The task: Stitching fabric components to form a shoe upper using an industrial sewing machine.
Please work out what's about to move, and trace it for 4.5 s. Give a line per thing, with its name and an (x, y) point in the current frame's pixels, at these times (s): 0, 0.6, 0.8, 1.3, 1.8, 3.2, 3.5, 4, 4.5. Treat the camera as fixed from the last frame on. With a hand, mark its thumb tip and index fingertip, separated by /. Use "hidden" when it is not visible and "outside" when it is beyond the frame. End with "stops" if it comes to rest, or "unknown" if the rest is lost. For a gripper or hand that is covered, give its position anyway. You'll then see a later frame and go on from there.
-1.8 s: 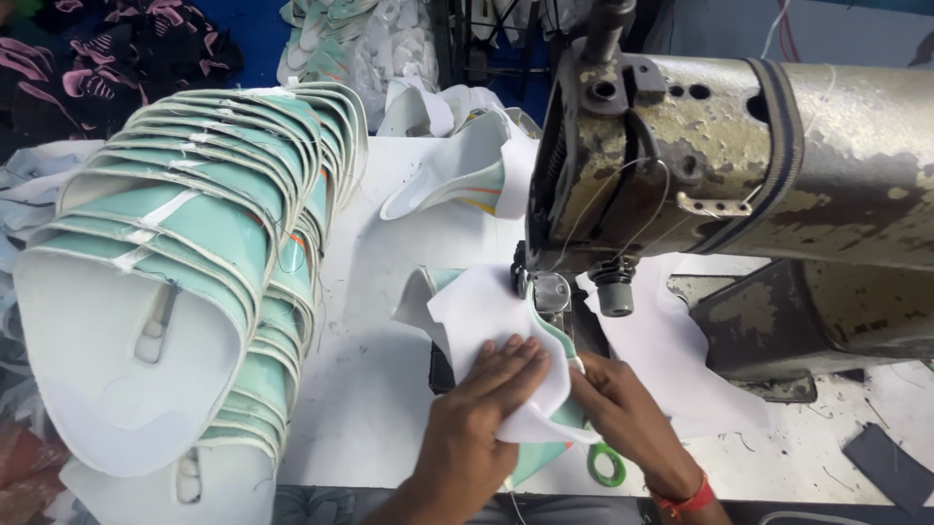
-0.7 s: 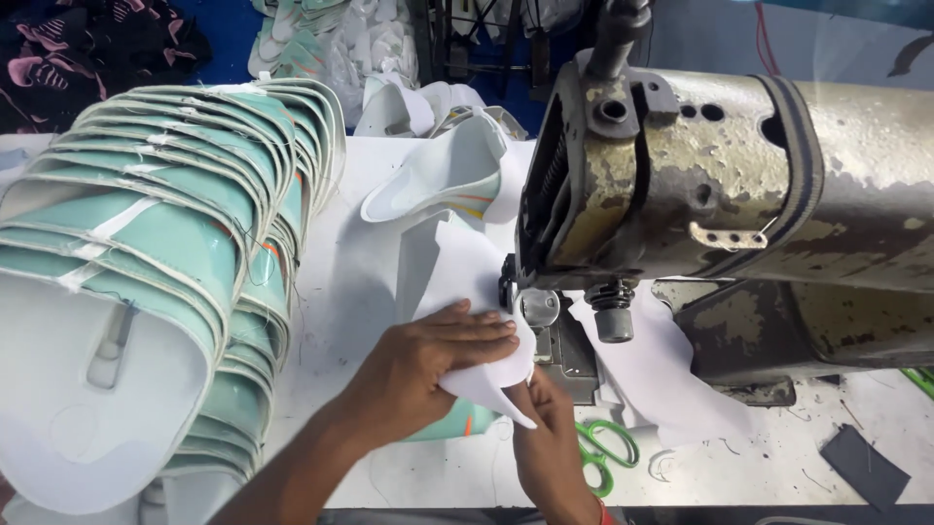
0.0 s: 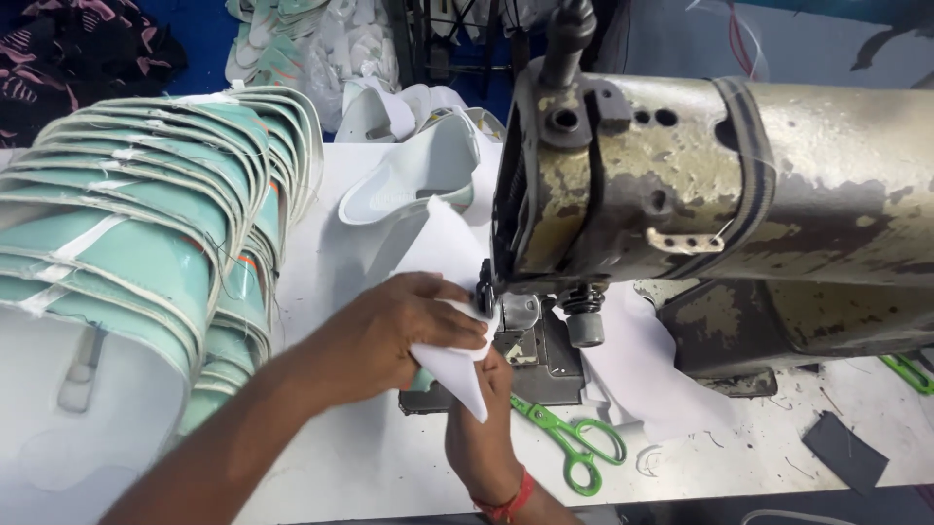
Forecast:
mint and white shoe upper with white lining: (445, 299) (425, 305) (421, 304) (424, 302) (456, 344) (445, 324) (444, 323) (449, 339) (441, 333)
left hand: (410, 367)/(485, 348) (438, 376)/(487, 345) (446, 374)/(494, 337) (477, 381)/(497, 325) (512, 426)/(511, 372) (472, 383)/(488, 338) (476, 378)/(493, 361) (497, 403)/(503, 372) (463, 339)/(425, 313)
right hand: (455, 356)/(440, 341) (469, 392)/(465, 352) (474, 376)/(467, 336) (471, 394)/(469, 357) (530, 392)/(524, 374) (484, 380)/(472, 357) (485, 399)/(476, 365) (518, 377)/(493, 386) (491, 371)/(474, 374)

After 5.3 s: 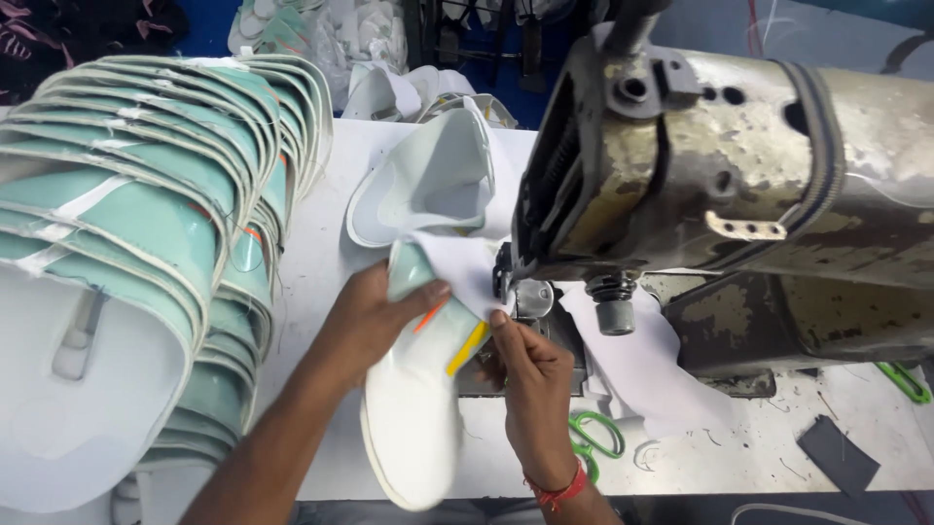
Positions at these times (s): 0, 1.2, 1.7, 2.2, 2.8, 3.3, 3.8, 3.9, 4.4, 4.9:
mint and white shoe upper with white lining: (430, 350) (465, 347) (467, 340) (452, 299) (435, 178) (456, 172) stops
mint and white shoe upper: (80, 350) (80, 350) (80, 350) (80, 350) (80, 350) (80, 350) (80, 350) (80, 350) (80, 350) (81, 322)
white fabric lining piece: (649, 365) (649, 365) (649, 365) (649, 365) (649, 365) (649, 365) (649, 365) (649, 365) (635, 346) (629, 412)
left hand: (449, 295)/(448, 286) (437, 278)/(419, 249) (451, 273)/(422, 250) (453, 259)/(418, 215) (449, 186)/(445, 150) (447, 331)/(440, 310) (441, 397)/(438, 388) (445, 400)/(443, 391) (442, 393)/(440, 390) outside
right hand: (500, 318)/(479, 343) (516, 506)/(523, 447) unknown

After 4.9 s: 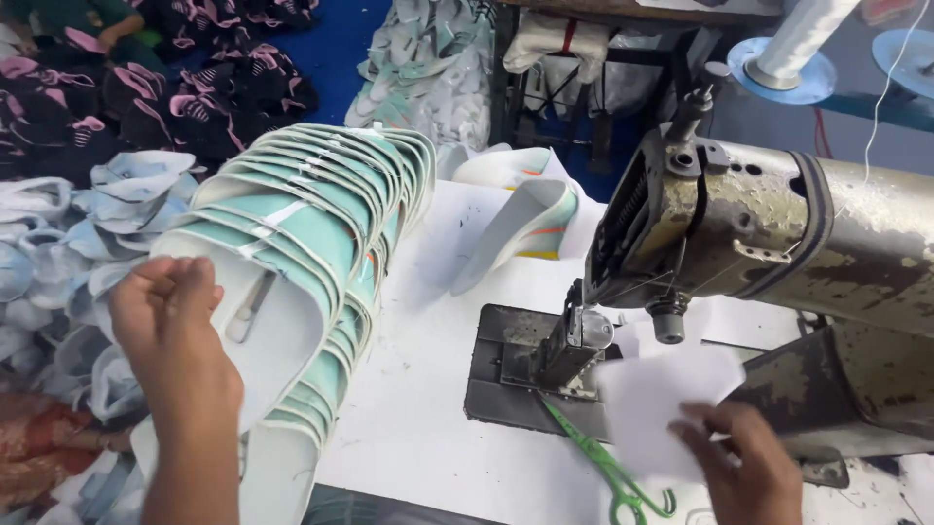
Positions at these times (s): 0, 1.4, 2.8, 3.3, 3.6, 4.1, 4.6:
mint and white shoe upper: (241, 314) (455, 406) (446, 393) (435, 394) (442, 388) (452, 393) (496, 324)
white fabric lining piece: (668, 405) (612, 524) (573, 504) (604, 497) (608, 501) (565, 476) (524, 389)
left hand: (200, 267)/(171, 264) outside unknown
right hand: (682, 426)/(695, 408) outside/(635, 514) outside/(567, 492) (575, 522)/(575, 485) (575, 509)/(575, 481) (560, 488)/(564, 473) (571, 408)/(562, 390)

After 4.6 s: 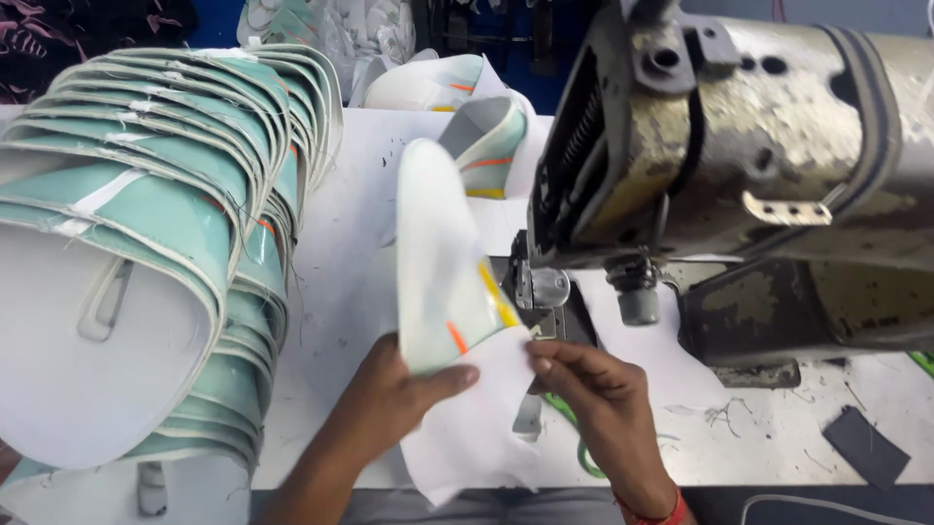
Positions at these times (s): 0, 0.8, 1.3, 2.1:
mint and white shoe upper: (450, 277) (482, 218) (487, 210) (428, 270)
white fabric lining piece: (474, 416) (439, 346) (440, 350) (512, 386)
left hand: (471, 371)/(475, 346) (469, 306)/(460, 290) (469, 304)/(460, 264) (494, 353)/(486, 294)
right hand: (540, 369)/(529, 348) (518, 329)/(496, 357) (501, 326)/(487, 358) (565, 364)/(559, 401)

